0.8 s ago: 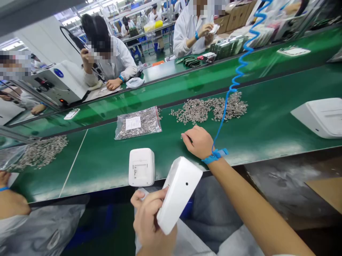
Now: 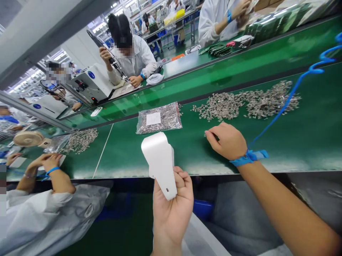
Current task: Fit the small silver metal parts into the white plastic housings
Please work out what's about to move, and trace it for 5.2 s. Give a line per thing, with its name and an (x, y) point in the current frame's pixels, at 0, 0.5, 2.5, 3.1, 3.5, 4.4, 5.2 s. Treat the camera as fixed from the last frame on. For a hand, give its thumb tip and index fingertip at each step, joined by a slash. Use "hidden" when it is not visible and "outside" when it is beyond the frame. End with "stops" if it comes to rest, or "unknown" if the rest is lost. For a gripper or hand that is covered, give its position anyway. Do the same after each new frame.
white plastic housing: (159, 164) (183, 172) (192, 212) hidden hidden (200, 159) (206, 155)
white plastic housing: (161, 161) (161, 161) (161, 161) (161, 161) (161, 161) (161, 161) (162, 170)
left hand: (165, 168)/(168, 166) (176, 166)/(180, 171) unknown
right hand: (207, 133)/(210, 139) (208, 132)/(213, 140) (239, 223)/(229, 226) unknown

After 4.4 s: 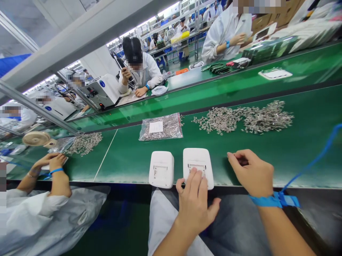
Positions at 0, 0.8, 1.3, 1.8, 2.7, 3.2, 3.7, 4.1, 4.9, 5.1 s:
white plastic housing: (161, 169) (166, 177) (184, 184) (217, 195) (244, 208) (204, 197) (185, 201) (169, 162) (140, 218) (138, 220)
left hand: (216, 196)/(209, 180) (164, 191)/(166, 192) unknown

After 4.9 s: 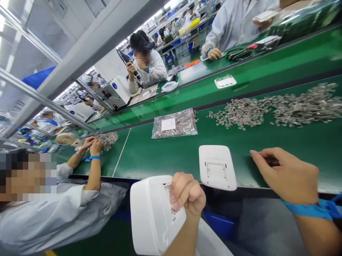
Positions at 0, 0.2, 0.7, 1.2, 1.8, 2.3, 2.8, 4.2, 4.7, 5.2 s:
white plastic housing: (157, 213) (154, 216) (173, 194) (189, 175) (176, 154) (176, 150) stops
small silver metal parts: hidden hidden hidden hidden hidden (243, 196) (253, 219) (276, 250) outside outside
right hand: (251, 151)/(258, 156) (252, 151)/(258, 156) (251, 151)/(256, 156) (251, 151)/(255, 157) (274, 153)/(265, 156) (255, 201)/(244, 200) (264, 227)/(256, 231) unknown

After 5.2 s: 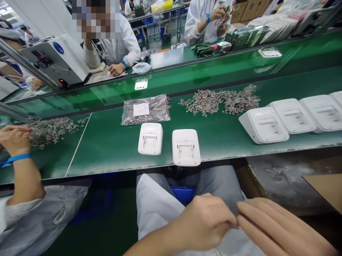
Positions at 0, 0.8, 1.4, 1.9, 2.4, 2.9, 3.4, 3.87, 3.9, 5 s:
small silver metal parts: (236, 205) (245, 202) (252, 202) (255, 210) (253, 213) (244, 218) (241, 214) (245, 216) (245, 216) (239, 218)
left hand: (231, 221)/(235, 230) (245, 216)/(253, 226) (241, 207)/(256, 212) (242, 210)/(257, 218) (243, 215)/(264, 223) (230, 218)/(234, 219) (225, 216)/(227, 217) (231, 221)/(235, 224) (231, 220)/(234, 224) (226, 220)/(219, 222)

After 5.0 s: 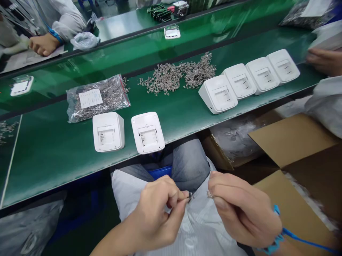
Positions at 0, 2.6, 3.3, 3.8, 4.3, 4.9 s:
white plastic housing: (148, 132) (30, 154) outside stops
white plastic housing: (108, 132) outside outside stops
white plastic housing: (218, 95) (181, 119) (145, 126) (144, 127) stops
left hand: (181, 201)/(171, 209) (7, 168)/outside (134, 119)/(135, 118) (132, 119)/(131, 122) (136, 121)/(132, 121) (139, 121)/(133, 121)
right hand: (218, 194)/(209, 199) (174, 126)/(176, 125) (142, 116)/(143, 119) (139, 117)/(139, 119) (140, 123)/(138, 126) (142, 123)/(138, 128)

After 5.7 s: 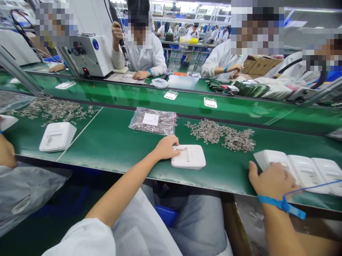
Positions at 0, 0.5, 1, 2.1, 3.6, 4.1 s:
white plastic housing: (188, 156) (110, 137) (102, 132) stops
white plastic housing: (274, 164) (210, 166) (192, 163) (192, 163) (200, 159) (150, 145)
white plastic housing: (307, 173) (307, 173) (307, 173) (307, 173) (254, 172) (203, 173)
left hand: (177, 151)/(176, 148) (99, 138)/(97, 138) (202, 142)/(210, 141) (188, 146)/(187, 147) (190, 155)/(185, 152) (146, 143)/(142, 141)
right hand: (251, 163)/(265, 159) (192, 172)/(196, 163) (206, 145)/(202, 141) (197, 146)/(195, 147) (237, 174)/(237, 173) (191, 156)/(191, 158)

